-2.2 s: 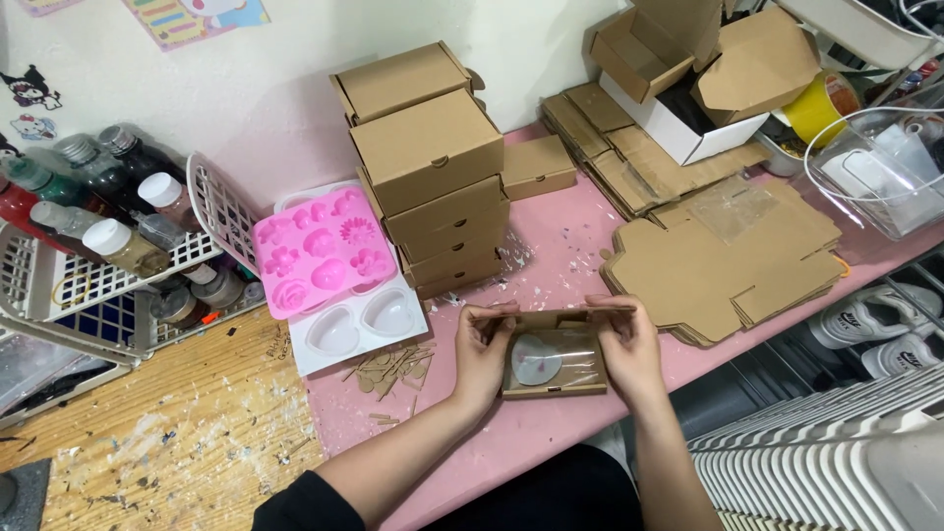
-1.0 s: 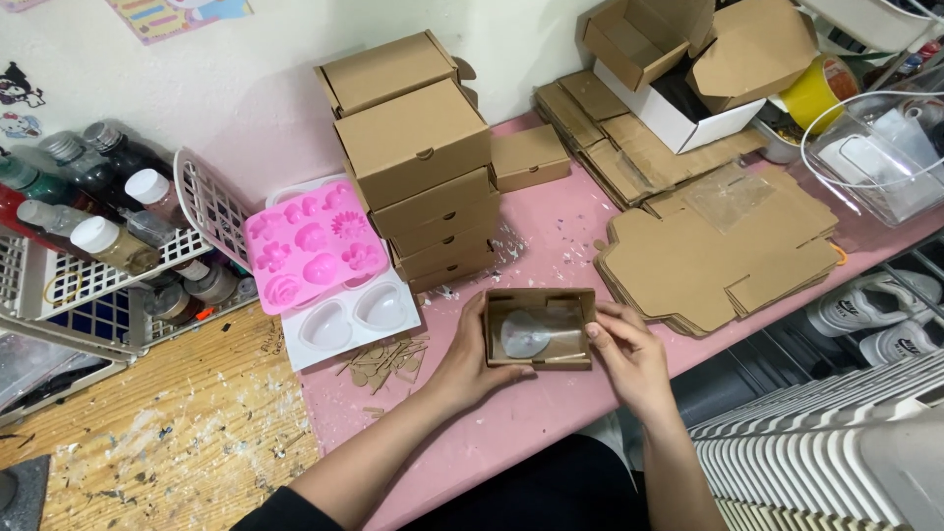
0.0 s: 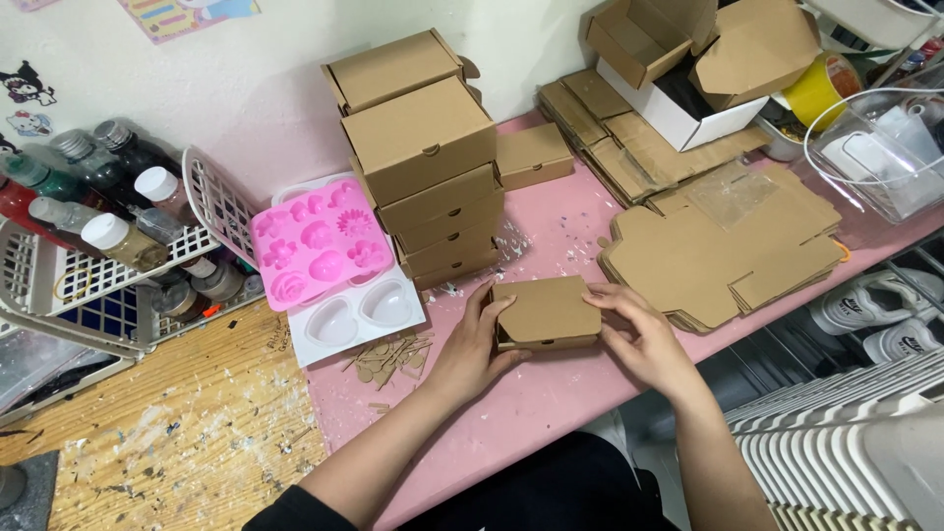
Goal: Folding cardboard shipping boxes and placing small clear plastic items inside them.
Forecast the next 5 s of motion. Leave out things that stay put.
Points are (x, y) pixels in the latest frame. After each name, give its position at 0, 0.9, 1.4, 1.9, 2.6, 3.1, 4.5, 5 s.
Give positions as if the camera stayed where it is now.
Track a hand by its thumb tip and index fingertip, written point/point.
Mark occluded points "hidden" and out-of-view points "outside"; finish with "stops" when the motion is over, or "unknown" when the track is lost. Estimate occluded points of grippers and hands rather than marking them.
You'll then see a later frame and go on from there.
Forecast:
small brown cardboard box: (546, 314) (563, 333) (570, 318) (565, 319) (552, 300) (540, 244) (563, 180) (563, 180)
closed brown cardboard box: (420, 137) (420, 137) (420, 137) (420, 137) (420, 137) (420, 137) (420, 137) (457, 149)
closed brown cardboard box: (438, 196) (438, 196) (438, 196) (438, 196) (438, 196) (438, 196) (438, 196) (472, 214)
left hand: (529, 358)/(505, 291) (520, 332)/(541, 301) (549, 362)/(556, 300) (549, 375)/(556, 308) (486, 384)/(476, 337) (513, 351)/(472, 299) (427, 263)/(376, 236) (464, 244)/(374, 182)
right hand: (600, 330)/(588, 300) (568, 354)/(539, 343) (571, 368)/(558, 313) (567, 371)/(551, 330) (558, 318)/(555, 282) (560, 249)/(536, 230) (481, 256)/(506, 202) (522, 204)/(538, 140)

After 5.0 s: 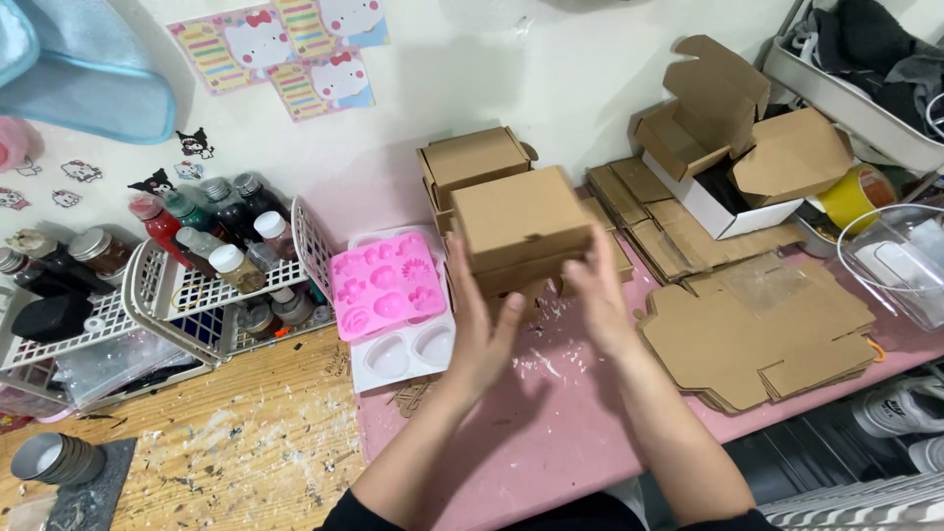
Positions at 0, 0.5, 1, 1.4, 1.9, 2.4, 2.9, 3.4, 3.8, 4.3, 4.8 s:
closed brown cardboard box: (521, 218) (628, 237) (608, 237) (588, 209) (575, 201) stops
closed brown cardboard box: (528, 271) (631, 278) (608, 274) (604, 243) (583, 234) stops
closed brown cardboard box: (510, 276) (510, 276) (510, 276) (510, 276) (510, 276) (520, 249) (595, 310) (568, 304) (568, 304) (568, 304) (587, 280)
closed brown cardboard box: (502, 304) (502, 304) (502, 304) (502, 304) (502, 304) (523, 298) (598, 349) (578, 337) stops
closed brown cardboard box: (474, 156) (474, 156) (474, 156) (474, 156) (474, 156) (474, 156) (474, 156) (474, 156) (475, 153) (506, 348) (514, 340)
closed brown cardboard box: hidden (479, 206) (479, 206) (479, 206) (479, 206) (479, 206) (479, 206) (479, 206) (486, 203) (514, 391) (524, 384)
left hand: (519, 295)/(450, 237) (610, 308)/(573, 241) (593, 288)/(542, 249) (578, 258)/(544, 238) (568, 349)/(563, 318) (503, 301)/(463, 269) (584, 362)/(542, 322) (440, 243)/(409, 215) (440, 195)/(416, 167) (489, 402)/(451, 357) (517, 405)/(470, 319)
right hand: (569, 268)/(588, 216) (673, 247)/(676, 237) (647, 233)/(653, 225) (619, 202)/(621, 189) (593, 226)/(605, 208) (567, 263)/(565, 244) (636, 325)/(640, 311) (591, 250)/(626, 203) (520, 167)/(529, 144) (547, 374)/(556, 347) (599, 319)/(623, 284)

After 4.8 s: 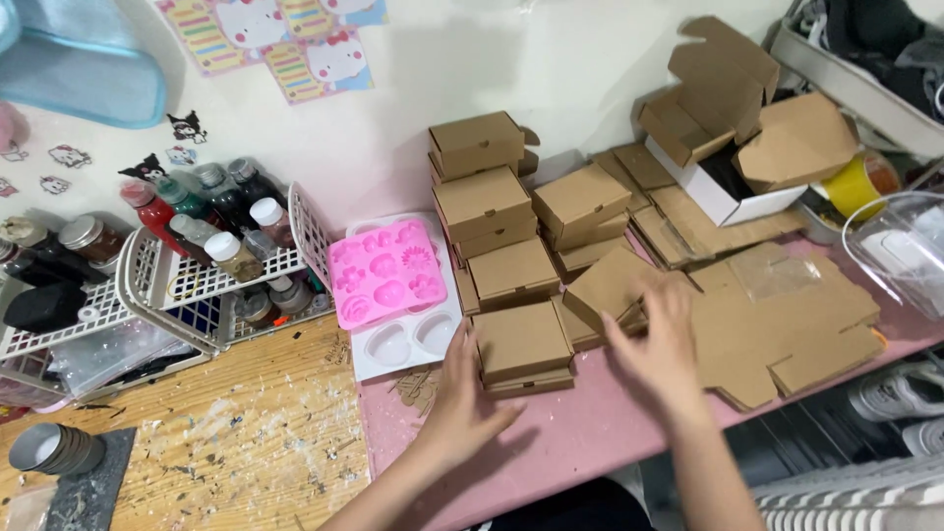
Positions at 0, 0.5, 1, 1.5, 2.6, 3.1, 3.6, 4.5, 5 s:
closed brown cardboard box: (612, 289) (601, 299) (646, 305) stops
closed brown cardboard box: (529, 383) (532, 360) stops
closed brown cardboard box: (482, 202) (482, 202) (485, 200) (513, 248) stops
closed brown cardboard box: (494, 237) (494, 237) (492, 239) (519, 289) (513, 291) hidden hidden hidden hidden
closed brown cardboard box: (476, 142) (476, 142) (476, 142) (476, 142) (474, 145) (511, 219) (521, 265) (626, 222) (621, 238)
closed brown cardboard box: hidden hidden hidden (485, 185) (482, 181) (515, 260) (526, 315) (615, 292) (615, 292)
closed brown cardboard box: hidden hidden hidden (487, 209) (486, 204) (518, 284) (530, 343) (517, 304) (520, 308)
left hand: (523, 406)/(475, 318) (518, 377)/(497, 311) (464, 227)/(439, 211) (501, 292)/(458, 257) (449, 160)/(429, 157) (489, 259)/(454, 224) (497, 323)/(452, 270) (529, 343)/(503, 265) (532, 342)/(505, 267)
right hand: (605, 318)/(630, 282) (604, 312)/(641, 292) (512, 215)/(530, 193) (550, 266)/(558, 238) (506, 129)/(517, 129) (551, 230)/(556, 217) (568, 288)/(574, 259) (668, 216)/(675, 209) (651, 234)/(657, 233)

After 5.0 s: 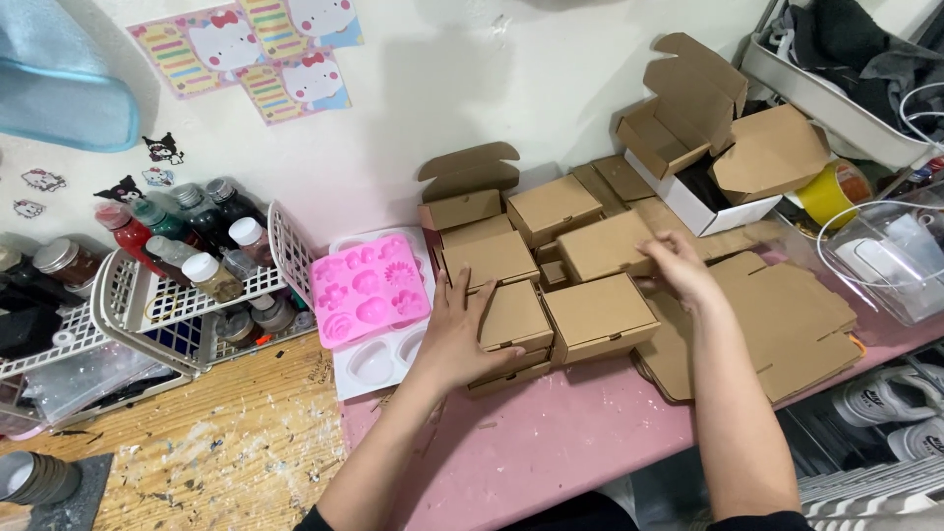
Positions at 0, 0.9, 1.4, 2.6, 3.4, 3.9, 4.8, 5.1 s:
closed brown cardboard box: (553, 208) (553, 208) (553, 208) (571, 247) stops
closed brown cardboard box: (606, 246) (574, 259) (572, 254) hidden hidden hidden hidden hidden
closed brown cardboard box: (507, 320) (490, 318) (486, 316) (500, 324) (518, 337) (509, 319) stops
left hand: (519, 356)/(490, 281) (576, 352)/(586, 307) (577, 364)/(578, 302) (444, 229)/(445, 192) (522, 400)/(533, 328) (508, 394)/(482, 317) (590, 453)/(594, 412) (685, 404)/(651, 352)
right hand: (635, 242)/(641, 240) (618, 245)/(628, 240) (637, 249)/(628, 240) (565, 253)/(562, 226) (626, 363)/(604, 271) (645, 394)/(679, 339) (755, 408)/(831, 411) (707, 392)/(776, 388)

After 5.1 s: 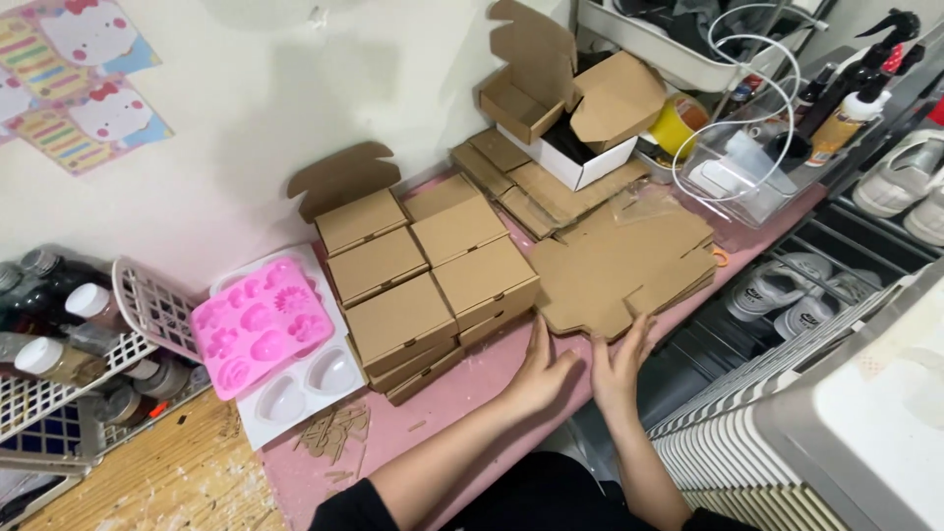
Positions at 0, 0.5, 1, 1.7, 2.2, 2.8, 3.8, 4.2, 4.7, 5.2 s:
open brown cardboard box with raised lid: (525, 91) (525, 91) (525, 91) (509, 91) (513, 80) (527, 63) (518, 73) stops
small clear plastic bag: (642, 202) (639, 200) (589, 115) hidden hidden hidden hidden hidden hidden hidden
left hand: (578, 353)/(543, 313) (588, 348)/(540, 309) (574, 373)/(560, 337) (536, 378)/(543, 354) (536, 385)/(543, 361) (511, 405)/(519, 380) (322, 354)/(318, 336) (345, 386)/(321, 362) (412, 481)/(377, 437) (329, 334)/(321, 316)
right hand: (598, 334)/(652, 313) (613, 225)/(653, 182) (591, 121)/(600, 116) (498, 141)/(501, 114) (509, 113)/(500, 113) (549, 80)/(538, 82) (507, 223)/(495, 219) (538, 250)/(531, 230) (517, 298)/(532, 265) (528, 236)/(510, 223)

